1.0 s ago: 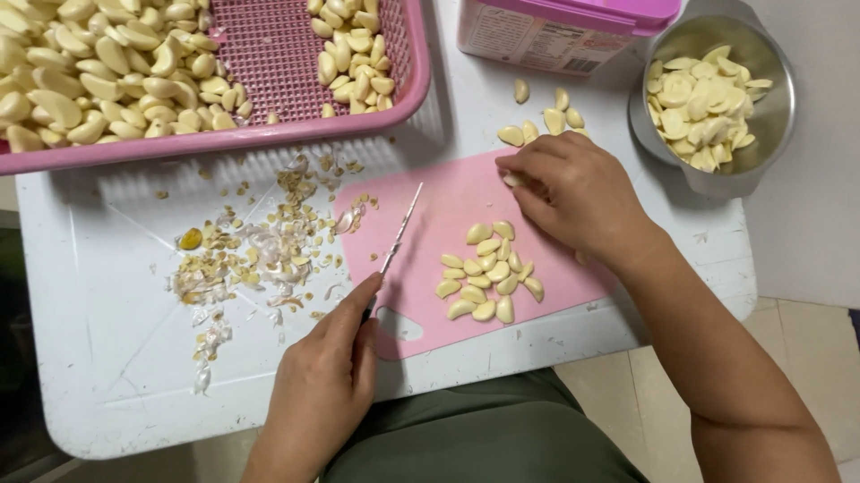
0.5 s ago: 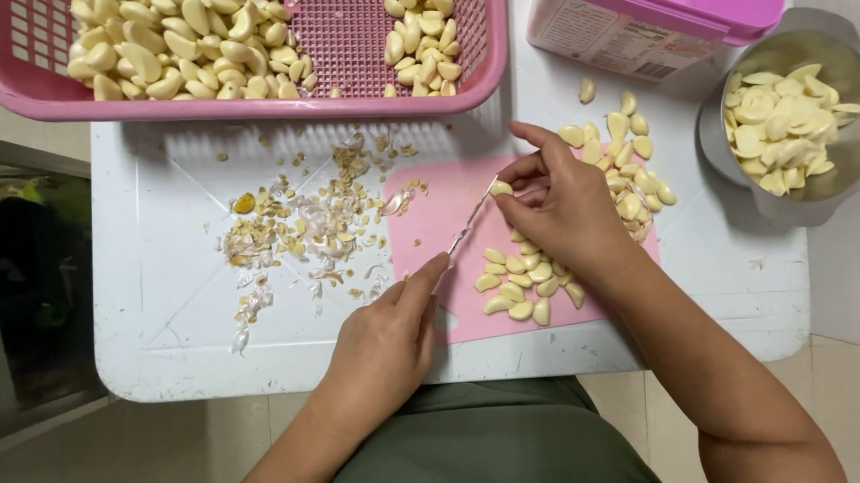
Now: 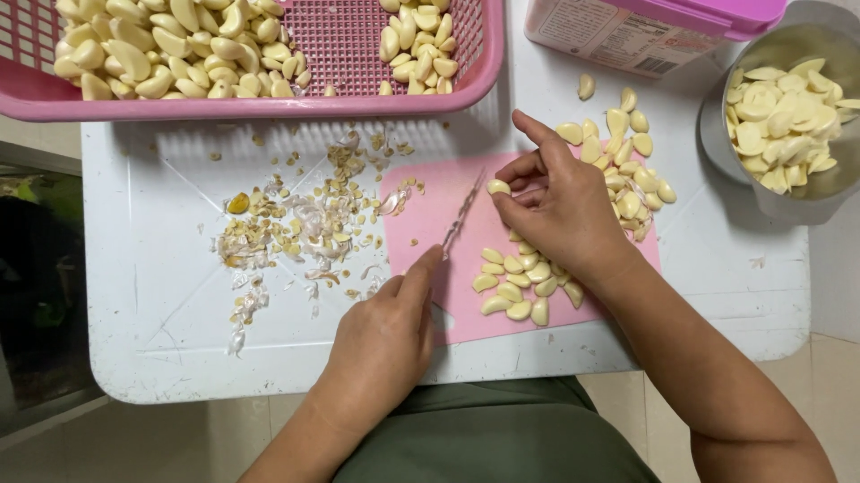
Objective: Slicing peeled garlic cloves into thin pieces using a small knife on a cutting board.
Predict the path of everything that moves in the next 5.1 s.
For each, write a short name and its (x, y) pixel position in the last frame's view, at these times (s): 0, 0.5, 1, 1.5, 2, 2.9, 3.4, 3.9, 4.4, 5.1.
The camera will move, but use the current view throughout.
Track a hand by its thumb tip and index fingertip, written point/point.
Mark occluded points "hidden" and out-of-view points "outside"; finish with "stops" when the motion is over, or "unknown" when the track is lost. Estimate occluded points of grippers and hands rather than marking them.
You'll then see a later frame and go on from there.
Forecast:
small knife: (456, 228) (465, 230) (462, 229) (442, 220) (462, 235) (422, 223) (441, 230) (444, 229) (448, 226) (434, 226)
peeled garlic clove: (499, 188) (501, 188) (500, 188) (499, 197) (492, 196) (509, 243) (509, 243) (509, 243) (509, 243) hidden
peeled garlic clove: hidden hidden hidden hidden hidden (600, 149) (517, 184) (475, 194) (475, 194) (487, 206)
left hand: (423, 308)/(436, 249) (416, 319)/(444, 255) (424, 314)/(447, 250) (409, 295)/(425, 244) (424, 324)/(442, 263) (398, 303)/(403, 250) (406, 318)/(419, 259) (408, 324)/(424, 261) (416, 307)/(429, 255) (402, 322)/(415, 257)
right hand: (500, 200)/(516, 117) (495, 200)/(521, 109) (490, 201)/(542, 99) (515, 204)/(483, 188) (490, 204)/(490, 190) (581, 159)/(592, 137) (507, 201)/(512, 181) (475, 204)/(475, 193) (475, 204)/(476, 193) (484, 213)/(476, 195)

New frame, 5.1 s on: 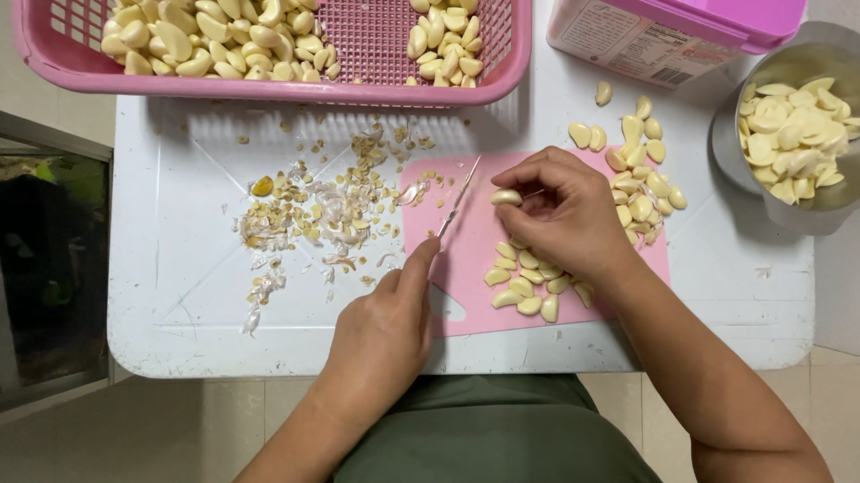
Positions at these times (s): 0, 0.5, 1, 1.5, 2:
small knife: (451, 215) (521, 232) (522, 228) (481, 191) (516, 223)
peeled garlic clove: (505, 197) (507, 214) (502, 220) stops
left hand: (415, 307)/(432, 244) (469, 284)/(474, 248) (471, 282)/(482, 233) (438, 254)/(454, 209) (463, 278)/(483, 230)
right hand: (501, 204)/(495, 186) (510, 231)/(502, 200) (509, 238)/(495, 206) stops

